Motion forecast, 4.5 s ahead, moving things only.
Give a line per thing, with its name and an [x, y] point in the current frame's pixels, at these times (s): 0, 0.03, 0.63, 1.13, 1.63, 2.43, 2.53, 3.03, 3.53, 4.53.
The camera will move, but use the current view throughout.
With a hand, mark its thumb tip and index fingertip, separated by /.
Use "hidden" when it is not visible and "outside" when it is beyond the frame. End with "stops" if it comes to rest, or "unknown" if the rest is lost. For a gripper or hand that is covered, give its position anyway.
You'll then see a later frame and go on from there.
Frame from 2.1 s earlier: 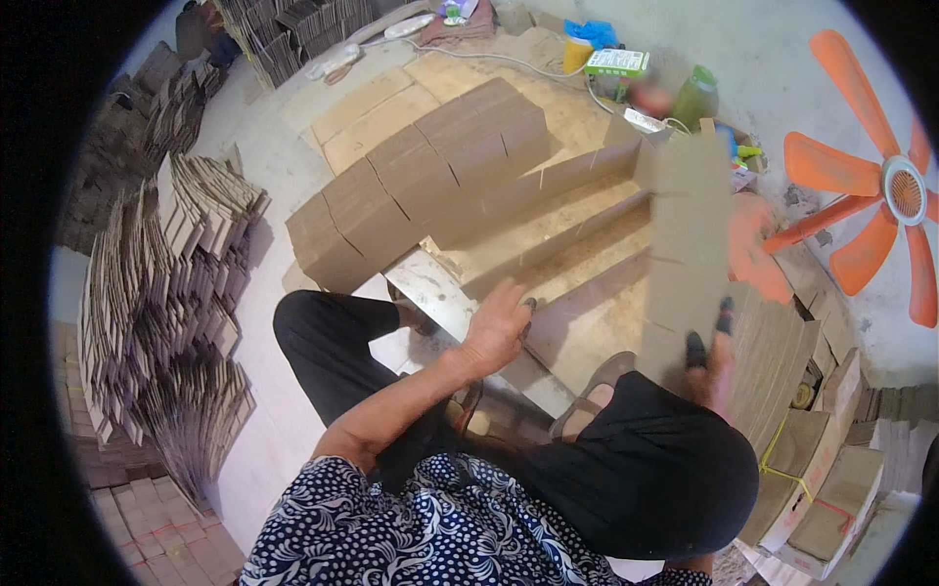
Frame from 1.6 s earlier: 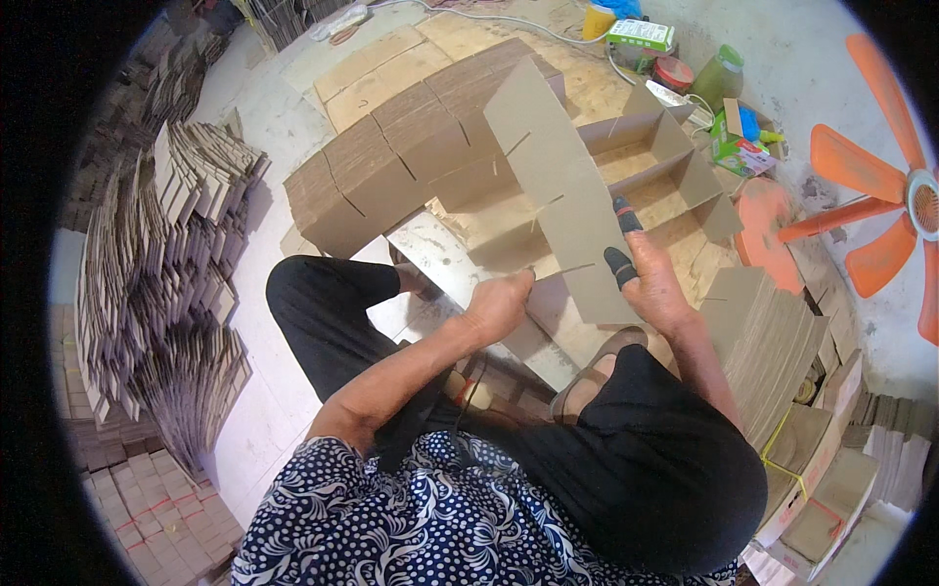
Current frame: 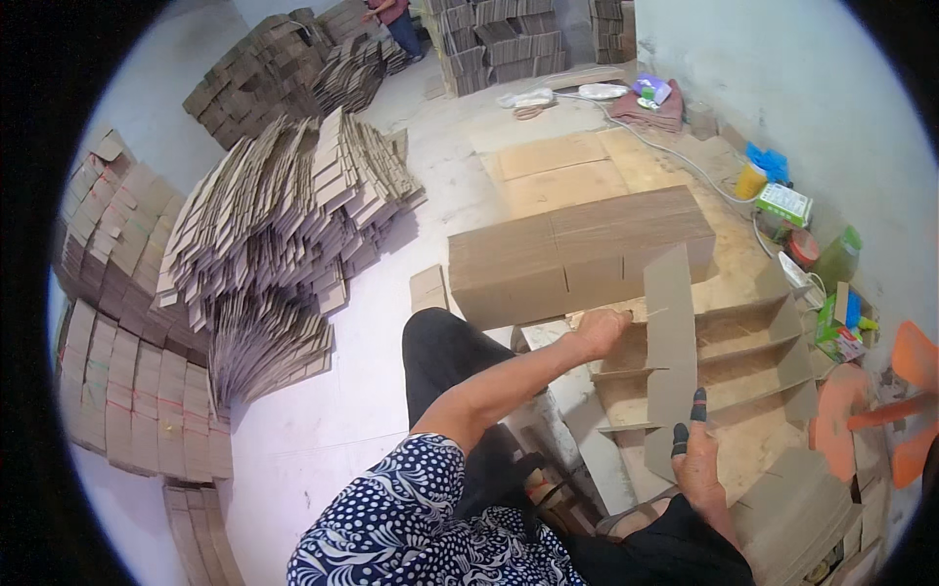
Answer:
cardboard divider grid: [712, 363] [709, 366] [707, 364] [701, 363] [697, 367] [698, 369] [697, 376] [653, 398] [630, 400] [645, 399]
short slotted cardboard strip: [671, 359] [668, 360] [658, 359] [652, 353] [648, 352] [641, 366] [640, 370] [586, 381] stops
short slotted cardboard strip: hidden hidden hidden hidden hidden [769, 500] [780, 504] [745, 400] [692, 379] [647, 376]
left hand: [612, 331]/[617, 323] [612, 331]/[617, 323] [620, 328]/[621, 323] [625, 334]/[624, 312] [608, 435]/[616, 427] [670, 438]/[670, 429] [649, 445]/[653, 435] [620, 445]/[627, 436] [620, 447]/[628, 439] [617, 445]/[620, 434]
right hand: [681, 452]/[696, 404] [681, 452]/[696, 404] [676, 443]/[679, 421] [678, 421]/[677, 407] [672, 424]/[671, 400] [747, 537]/[776, 531] [758, 542]/[783, 538] [763, 458]/[784, 429] [734, 408]/[729, 379] [679, 435]/[680, 419]

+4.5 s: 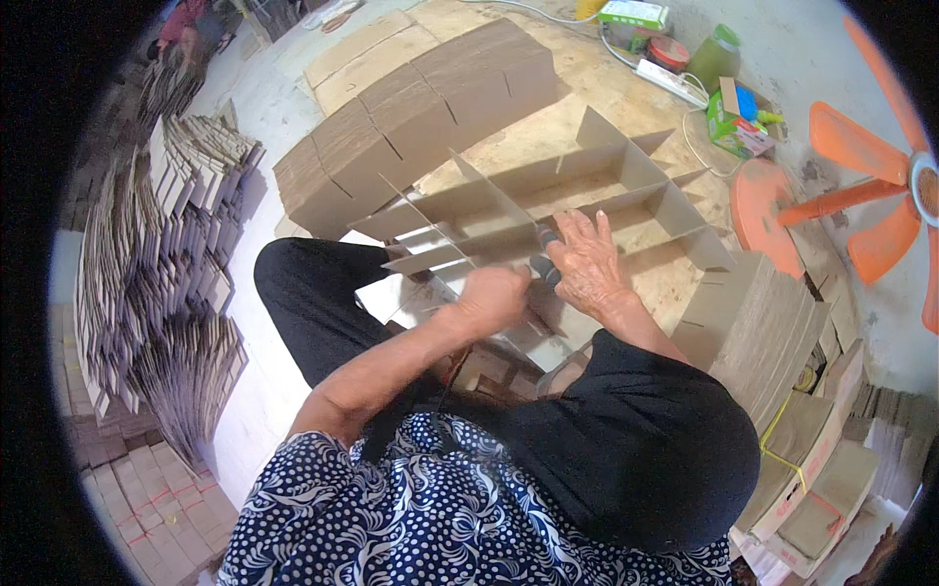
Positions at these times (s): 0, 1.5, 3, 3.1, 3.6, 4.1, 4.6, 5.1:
cardboard divider grid: [521, 237] [540, 227] [528, 223] [531, 224] [520, 223] [533, 219] [544, 246] [187, 215]
short slotted cardboard strip: hidden [625, 177] [586, 183] [582, 185] [578, 177] [582, 188] hidden hidden
left hand: [511, 297]/[510, 285] [570, 281]/[574, 274] [566, 280]/[568, 272] [568, 280]/[569, 272] [568, 277]/[573, 268] [466, 357]/[490, 317] [494, 248]/[501, 242] [189, 277]/[169, 269]
right hand: [572, 263]/[564, 244] [672, 191]/[660, 158] [629, 207]/[611, 183] [623, 219]/[608, 198] [619, 214]/[604, 193] [609, 170]/[600, 155] [667, 319]/[682, 300] [721, 371]/[741, 360]

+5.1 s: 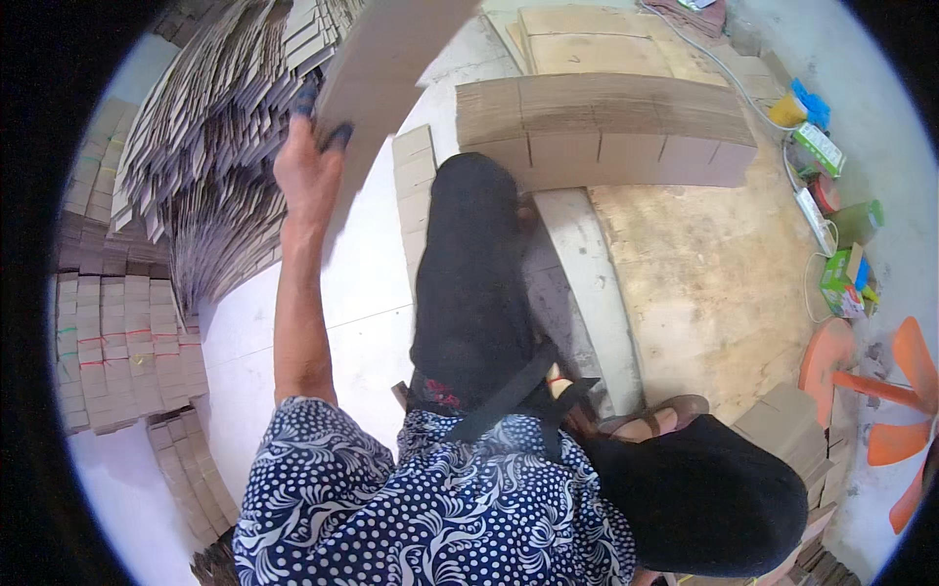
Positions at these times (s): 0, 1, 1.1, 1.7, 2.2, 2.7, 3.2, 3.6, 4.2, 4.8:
short slotted cardboard strip: hidden [843, 210] [835, 200] [807, 161] [798, 186] [782, 245] [776, 244] [790, 233] [796, 256] [766, 263]
long slotted cardboard strip: hidden hidden hidden [673, 153] [670, 199] [701, 257] [690, 278] [705, 281] [708, 289] [690, 286]
long slotted cardboard strip: hidden hidden hidden hidden hidden hidden [675, 141] [665, 197] [686, 235] [691, 256]
left hand: [342, 134]/[322, 110] [707, 163]/[717, 148] [692, 153]/[699, 139] [705, 129]/[711, 119] [731, 207]/[731, 202] [759, 267]/[764, 257] [690, 127]/[683, 111] [715, 190]/[719, 187] [740, 247]/[747, 241] [687, 141]/[689, 121]
right hand: [744, 483]/[761, 483] [821, 286]/[844, 272] [816, 274]/[843, 257] [787, 241]/[817, 211] [779, 263]/[806, 225] [766, 312]/[783, 287] [775, 284]/[787, 259] [784, 296]/[805, 262] [783, 310]/[808, 276] [768, 291]/[782, 262]

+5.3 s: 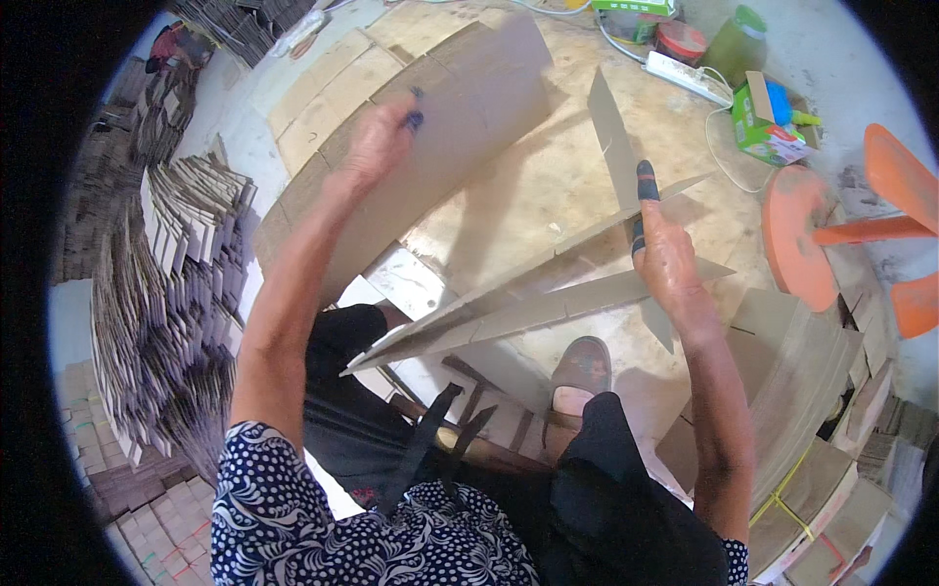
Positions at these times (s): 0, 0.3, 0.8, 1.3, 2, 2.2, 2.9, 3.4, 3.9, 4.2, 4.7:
short slotted cardboard strip: [624, 190] [646, 193] [655, 196] [629, 207] [740, 185] [732, 193] [758, 226] [745, 202] [728, 190] [731, 192] [723, 173]
long slotted cardboard strip: [536, 312] [550, 326] [558, 328] [553, 321] [623, 289] [614, 310] [577, 329] [565, 325] [558, 334] [563, 348] [634, 296]
long slotted cardboard strip: [521, 271] [535, 287] [551, 284] [541, 270] [595, 240] [580, 251] [560, 265] [528, 270] [520, 276] [611, 243] [609, 236]
long slotted cardboard strip: [418, 161] [465, 195] [497, 206] [488, 201] [567, 166] [556, 173] [523, 193] [481, 211] [475, 210] [477, 218] [564, 170]
short slotted cardboard strip: hidden hidden hidden hidden [746, 375] [753, 368] [664, 257] [562, 221] [556, 232] [553, 242] [536, 253]
left hand: [422, 126]/[423, 119] [487, 169]/[496, 159] [529, 178]/[542, 169] [563, 194]/[580, 183] [491, 368]/[493, 333] [495, 362]/[500, 348] [531, 336]/[534, 330] [527, 335]/[530, 329] [519, 346]/[524, 335] [523, 327]/[521, 298] [464, 230]/[464, 219]
right hand: [651, 240]/[646, 198] [665, 246]/[666, 186] [670, 250]/[665, 201] [643, 244]/[632, 205] [740, 412]/[764, 391] [717, 461]/[744, 449] [703, 370]/[738, 332] [651, 322]/[644, 260] [634, 349]/[624, 283] [629, 354]/[617, 293] [617, 352]/[601, 325]

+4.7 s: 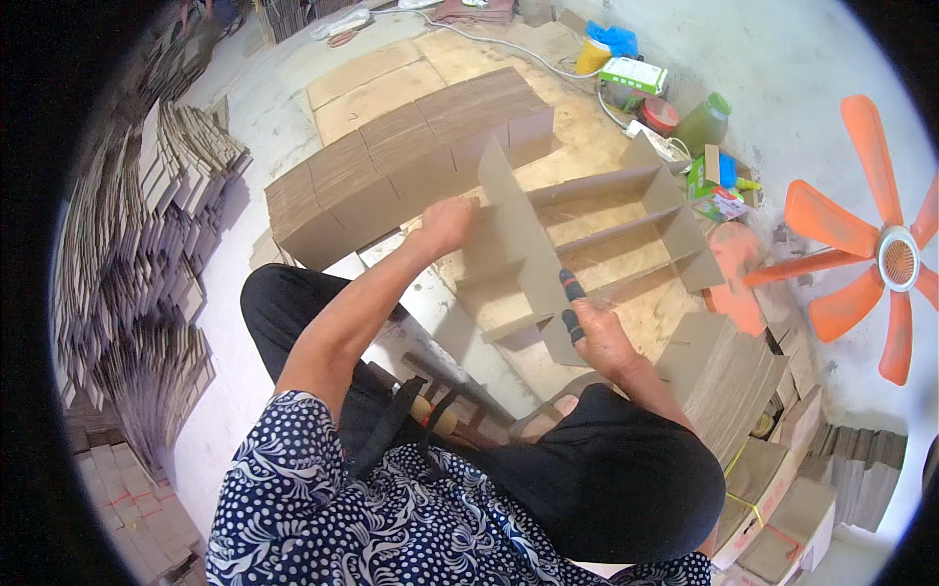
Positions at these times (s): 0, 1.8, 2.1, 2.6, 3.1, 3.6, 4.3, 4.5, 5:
short slotted cardboard strip: [672, 209] [675, 229] [674, 230] [619, 198] [639, 224] [643, 226] [651, 246] [642, 242] hidden
long slotted cardboard strip: [594, 296] [589, 307] [594, 301] [551, 316] [543, 321] [542, 322] [571, 316] [574, 315] [580, 316]
long slotted cardboard strip: [580, 249] [565, 255] [562, 254] [530, 270] [512, 277] [504, 280] [548, 270] [535, 271] [530, 273]
long slotted cardboard strip: [555, 193] [552, 201] [542, 208] [509, 224] [483, 234] [478, 238] [535, 220] [520, 219] [514, 223]
short slotted cardboard strip: [525, 249] [521, 269] [515, 258] [451, 276] [449, 273] [449, 272] [456, 271] [442, 276] [442, 271]
short slotted cardboard strip: hidden hidden [684, 369] [674, 294] [573, 241] [555, 247] [525, 254] [511, 257] [511, 252]
short slotted cardboard strip: hidden hidden hidden hidden hidden hidden [693, 375] [700, 381] [638, 238]
left hand: [466, 225]/[467, 217] [477, 222]/[478, 205] [551, 307]/[550, 292] [508, 325]/[508, 318] [512, 334]/[512, 326] [517, 335]/[516, 327] [548, 328]/[547, 309] [550, 327]/[549, 317] [553, 326]/[555, 320]
right hand: [581, 333]/[571, 308] [592, 340]/[595, 324] [672, 398]/[697, 390] [693, 371]/[700, 351] [635, 289]/[625, 256] [610, 293]/[597, 275] [671, 408]/[693, 397] [694, 426]/[716, 417] [682, 281]/[687, 246]

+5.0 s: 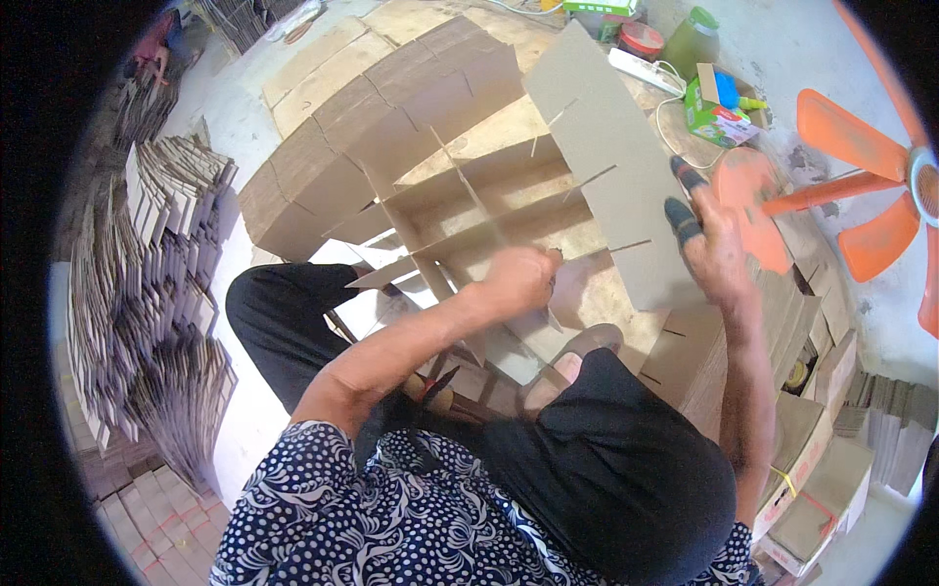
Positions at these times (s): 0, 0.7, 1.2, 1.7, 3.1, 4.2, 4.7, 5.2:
short slotted cardboard strip: hidden hidden [612, 148] [662, 191] hidden hidden hidden hidden
long slotted cardboard strip: [477, 176] [474, 178] [477, 172] [499, 164] hidden hidden hidden hidden
short slotted cardboard strip: [481, 208] [478, 204] [479, 202] [504, 215] hidden hidden hidden hidden
short slotted cardboard strip: [616, 168] [599, 163] [565, 175] [579, 205] hidden hidden hidden hidden
short slotted cardboard strip: hidden hidden hidden hidden [726, 248] [511, 37] [571, 58] [582, 78]
long slotted cardboard strip: hidden hidden hidden hidden hidden [415, 161] [457, 182] [467, 192]
left hand: [539, 282]/[542, 274] [552, 276]/[552, 269] [550, 277]/[553, 267] [444, 345]/[464, 305] [247, 233]/[244, 225] [470, 124]/[468, 118] [514, 152]/[520, 142] [541, 163]/[551, 154]
right hand: [676, 213]/[676, 169] [661, 186]/[646, 154] [623, 219]/[609, 202] [553, 193]/[549, 178] [713, 323]/[761, 306] [557, 114]/[558, 49] [597, 149]/[607, 87] [609, 178]/[614, 123]

